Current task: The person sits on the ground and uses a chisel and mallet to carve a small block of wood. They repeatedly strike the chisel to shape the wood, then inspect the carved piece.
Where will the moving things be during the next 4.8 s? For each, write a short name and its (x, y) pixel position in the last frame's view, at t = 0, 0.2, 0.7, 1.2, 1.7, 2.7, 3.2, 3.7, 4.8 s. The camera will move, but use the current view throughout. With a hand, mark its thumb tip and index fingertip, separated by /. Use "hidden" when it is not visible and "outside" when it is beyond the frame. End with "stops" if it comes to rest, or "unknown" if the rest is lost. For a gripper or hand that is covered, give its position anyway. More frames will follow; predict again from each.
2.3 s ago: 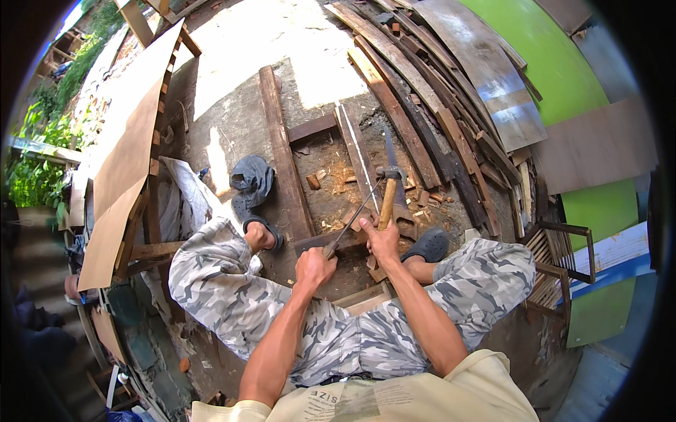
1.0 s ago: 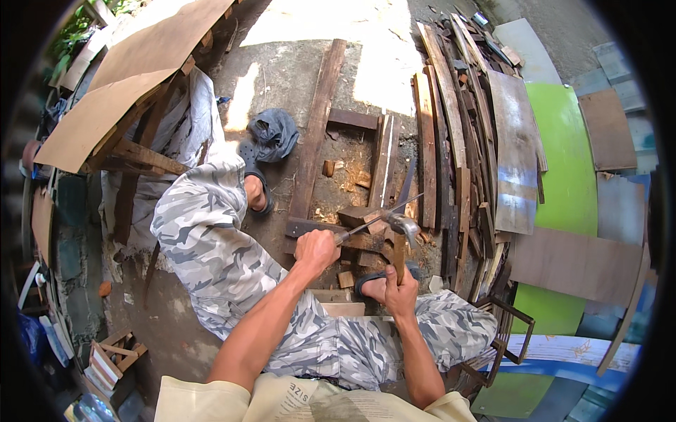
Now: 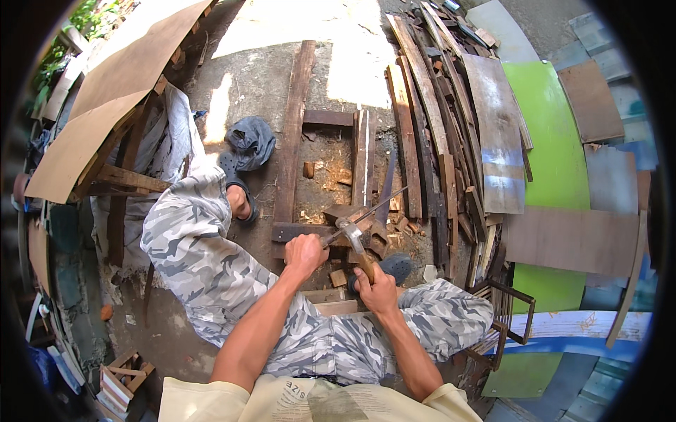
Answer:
claw hammer with wooden handle: (360, 251) (354, 255) (397, 233) (419, 230) (390, 229) (397, 212) (398, 200) (396, 196) (410, 235)
long dark machete: (359, 218) (365, 218) (363, 221) (360, 219) (355, 215) (357, 212) (361, 205) (339, 193) (328, 190)
left hand: (324, 250)/(316, 248) (325, 251)/(315, 249) (325, 253)/(316, 251) (323, 249)/(312, 247) (320, 247)/(308, 243) (329, 241)/(320, 236) (334, 240)/(326, 238) (338, 232)/(331, 235) (337, 229)/(330, 238)
right hand: (357, 271)/(364, 274) (356, 273)/(364, 277) (389, 250)/(393, 258) (405, 244)/(401, 251) (385, 244)/(387, 255) (373, 225)/(376, 237) (373, 203)/(378, 213) (371, 204)/(376, 213) (403, 246)/(406, 251)

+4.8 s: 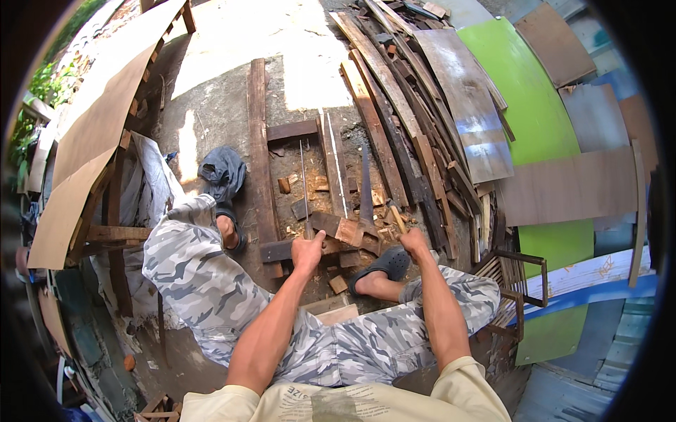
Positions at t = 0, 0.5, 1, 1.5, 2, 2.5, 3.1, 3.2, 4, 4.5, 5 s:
claw hammer with wooden handle: (399, 220) (413, 227) (417, 244) stops
long dark machete: (305, 195) (311, 186) (425, 225) (409, 218) (398, 211) (427, 195) (344, 193) (367, 184) (345, 206) (314, 220) (309, 210)
short notched wooden beam: (336, 227) (336, 227) (336, 227) (335, 225) (334, 223) (327, 200) (346, 245) (337, 235) (311, 230) (310, 226) (304, 226)
left hand: (323, 231)/(319, 241) (329, 220)/(321, 232) (388, 265)/(384, 263) (343, 229)/(361, 249) (350, 239)/(363, 241) (360, 243)/(366, 248) (339, 254)/(344, 233) (332, 241)/(327, 226) (301, 227)/(298, 221) (294, 228)/(298, 228) (283, 230)/(290, 232)
right hand: (395, 232)/(399, 237) (404, 231)/(409, 231) (386, 261)/(384, 262) (392, 261)/(391, 262) (371, 254)/(379, 254) (368, 251)/(383, 242) (351, 254)/(362, 242) (360, 248)/(370, 241) (342, 257)/(348, 258) (320, 263)/(324, 262) (318, 255)/(323, 256)

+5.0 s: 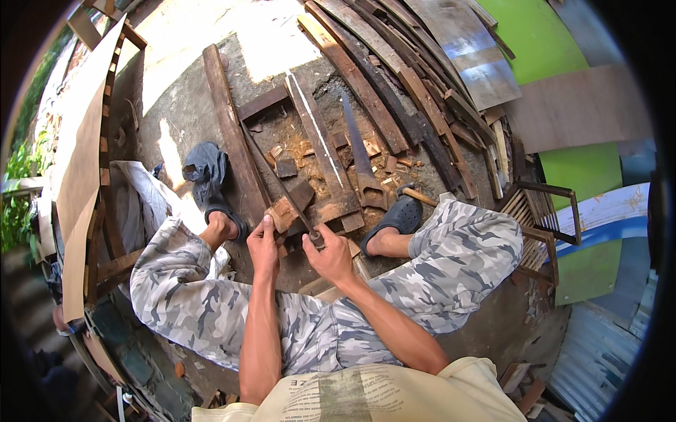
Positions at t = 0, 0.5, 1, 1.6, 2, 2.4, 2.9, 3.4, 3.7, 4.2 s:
long dark machete: (284, 190) (289, 176) (297, 212) (282, 187) (282, 192) (284, 180) (290, 202) (295, 211) (296, 191) (336, 161)
left hand: (268, 216)/(279, 215) (272, 213)/(283, 212) (274, 212)/(284, 212) (274, 211)/(282, 213) (272, 212)/(279, 210) (269, 213)/(277, 213) (272, 212)/(280, 211) (271, 211)/(277, 208) (275, 210)/(279, 208) (276, 205)/(279, 201)
right hand: (305, 236)/(313, 235) (305, 232)/(312, 232) (309, 239)/(316, 236) (305, 234)/(313, 230) (305, 236)/(313, 233) (304, 232)/(310, 230) (308, 237)/(317, 236) (310, 240)/(319, 240) (309, 234)/(316, 235) (337, 213)/(348, 214)

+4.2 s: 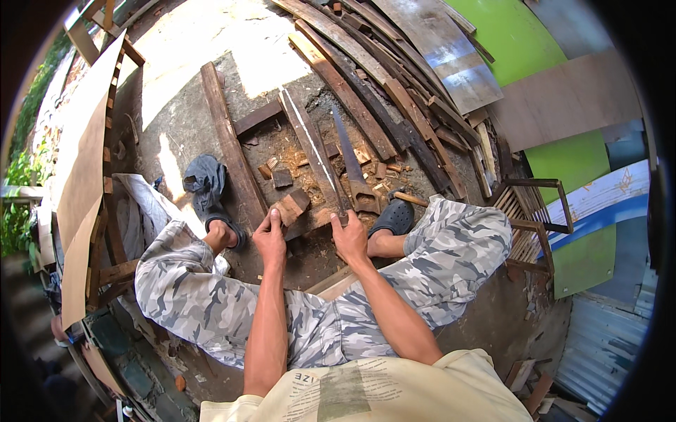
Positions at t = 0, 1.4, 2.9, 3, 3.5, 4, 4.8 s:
long dark machete: (327, 169) (291, 213) (309, 199) (309, 198) (313, 193) (301, 185) (302, 188)
short notched wooden beam: (289, 207) (295, 211) (304, 219) (304, 218) (302, 211) stops
left hand: (273, 211)/(276, 209) (288, 219)/(283, 211) (292, 215)/(295, 213) (291, 215)/(294, 215) (302, 214)/(295, 206) (295, 207)/(289, 203) (293, 205)/(288, 202)
right hand: (331, 217)/(341, 218) (312, 248)/(323, 246) (308, 243)/(318, 246) (308, 243)/(318, 246) (314, 232)/(325, 236) stops

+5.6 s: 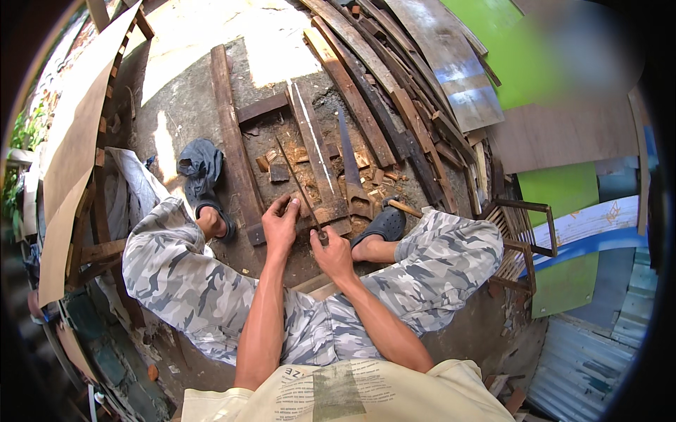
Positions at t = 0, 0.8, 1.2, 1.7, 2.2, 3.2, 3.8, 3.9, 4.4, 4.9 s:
long dark machete: (301, 190) (306, 184) (304, 180) (306, 182) (301, 180) (309, 179) (301, 180) (311, 179) (316, 176) (301, 181)
right hand: (311, 233)/(321, 235) (314, 231)/(321, 232) (313, 228)/(320, 231) (315, 229)/(320, 231) (312, 226)/(318, 228) (312, 226)/(315, 230) (312, 224)/(317, 226) (313, 224)/(318, 225) (316, 221)/(320, 222) (310, 225)/(316, 227)

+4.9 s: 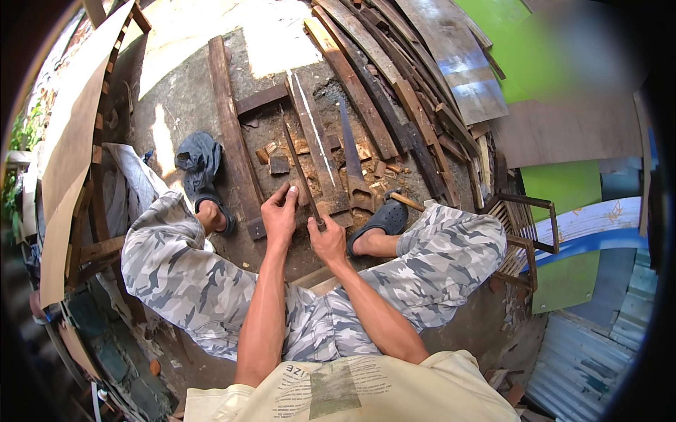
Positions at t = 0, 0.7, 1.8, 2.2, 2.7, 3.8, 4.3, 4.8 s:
long dark machete: (301, 174) (309, 208) (316, 198) (305, 192) (283, 183) (294, 169) (292, 189) (292, 190)
short notched wooden beam: (299, 193) (311, 190) (272, 202) (270, 199) (290, 191) (289, 183) (289, 184) (281, 180)
left hand: (294, 188)/(288, 184) (331, 130)/(315, 99) (222, 194)/(214, 202) (222, 208)/(231, 215) (272, 193)/(270, 188) (272, 185)/(282, 187) (272, 182)/(274, 180) (288, 183)/(273, 177)
right hand: (310, 219)/(317, 220) (308, 220)/(313, 221) (316, 227)/(322, 229) (305, 225)/(312, 228) (294, 224)/(303, 221) (307, 216)/(314, 217) (303, 224)/(312, 230) (304, 227)/(311, 233)

